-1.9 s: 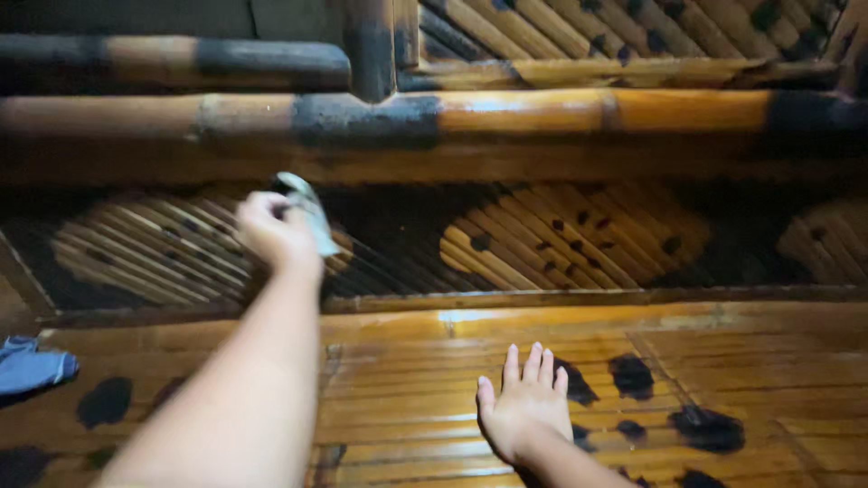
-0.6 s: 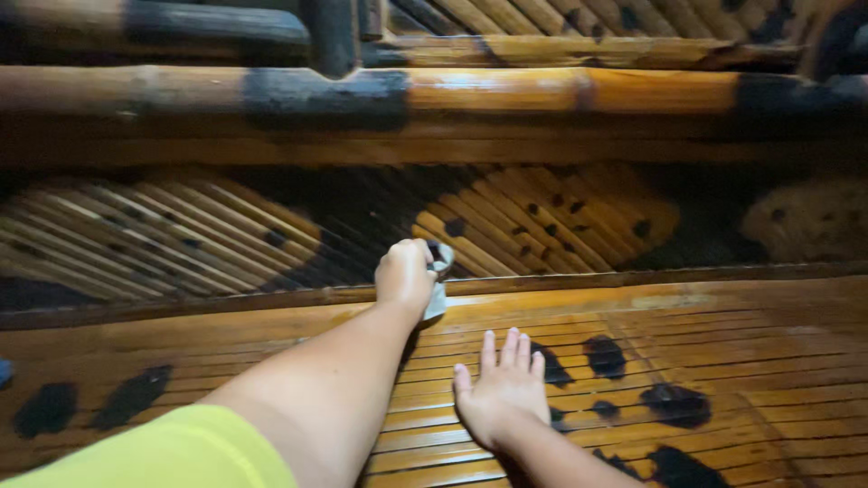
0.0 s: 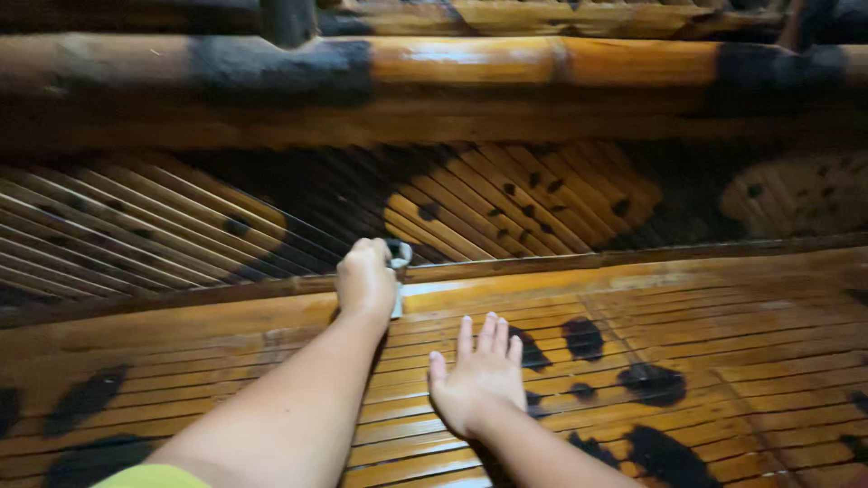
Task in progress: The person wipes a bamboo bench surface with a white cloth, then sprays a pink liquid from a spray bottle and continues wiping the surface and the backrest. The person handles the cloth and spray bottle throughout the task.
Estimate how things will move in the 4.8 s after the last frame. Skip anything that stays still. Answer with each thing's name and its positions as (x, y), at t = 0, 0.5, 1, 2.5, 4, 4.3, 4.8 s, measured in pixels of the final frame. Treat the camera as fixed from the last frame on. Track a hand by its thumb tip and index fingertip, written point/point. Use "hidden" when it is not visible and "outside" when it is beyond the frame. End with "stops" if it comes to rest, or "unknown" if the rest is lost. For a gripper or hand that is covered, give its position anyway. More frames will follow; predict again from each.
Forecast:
white cloth with dark patch: (397, 270) (448, 280) (338, 289) (294, 235) (195, 206) (246, 240) (203, 196)
left hand: (391, 272)/(389, 260) (439, 283)/(440, 274) (327, 284)/(329, 284) (271, 221)/(269, 221) (161, 197)/(154, 207) (219, 229)/(210, 236) (179, 184)/(160, 187)

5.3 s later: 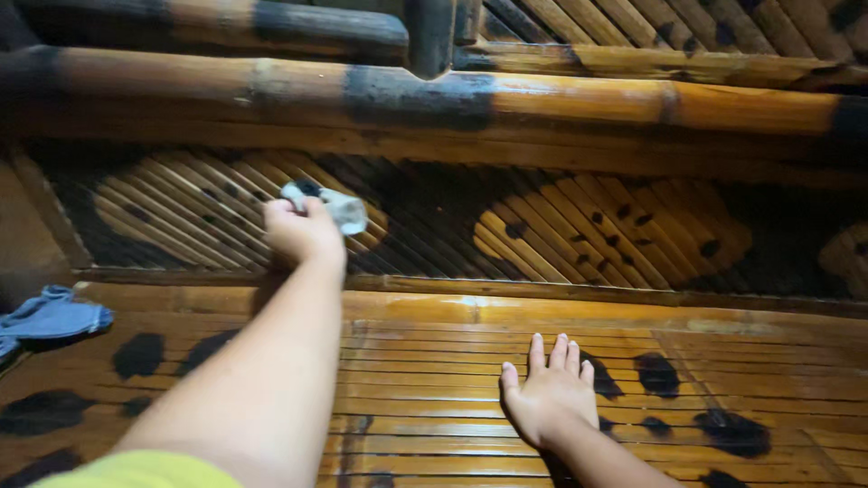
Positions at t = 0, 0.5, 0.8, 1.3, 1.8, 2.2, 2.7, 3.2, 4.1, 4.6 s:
white cloth with dark patch: (330, 207) (452, 281) (309, 216) (360, 230) (384, 235) (265, 165) (309, 198) (363, 233) (242, 158) (364, 252)
left hand: (309, 200)/(302, 207) (442, 274)/(429, 277) (289, 199)/(278, 205) (339, 210)/(325, 216) (372, 222)/(359, 217) (263, 154)/(250, 157) (290, 180)/(280, 183) (350, 221)/(338, 215) (251, 166)/(240, 169) (345, 237)/(345, 242)

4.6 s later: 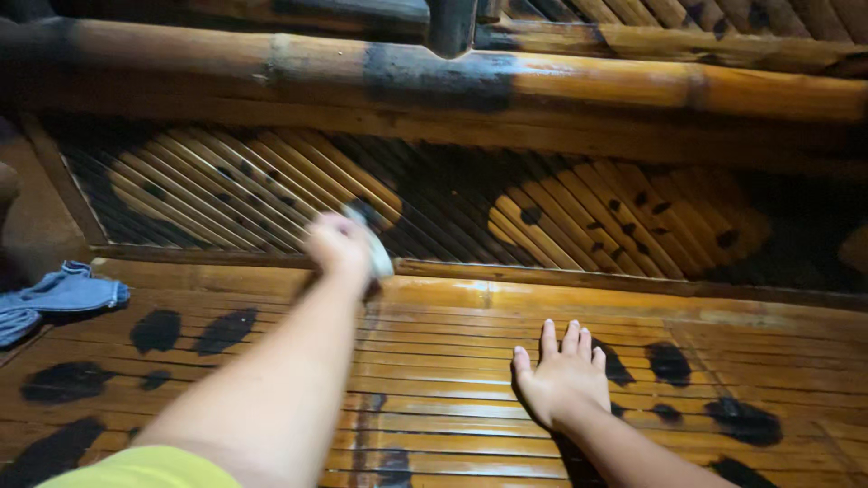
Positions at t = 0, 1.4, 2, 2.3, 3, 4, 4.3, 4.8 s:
white cloth with dark patch: (370, 241) (248, 153) (359, 229) (249, 160) (301, 199) (241, 162) (352, 237) (376, 266)
left hand: (352, 226)/(351, 231) (236, 141)/(227, 139) (340, 214)/(341, 215) (232, 156)/(227, 157) (286, 189)/(284, 196) (220, 147)/(217, 152) (338, 227)/(332, 224) (370, 254)/(370, 248)

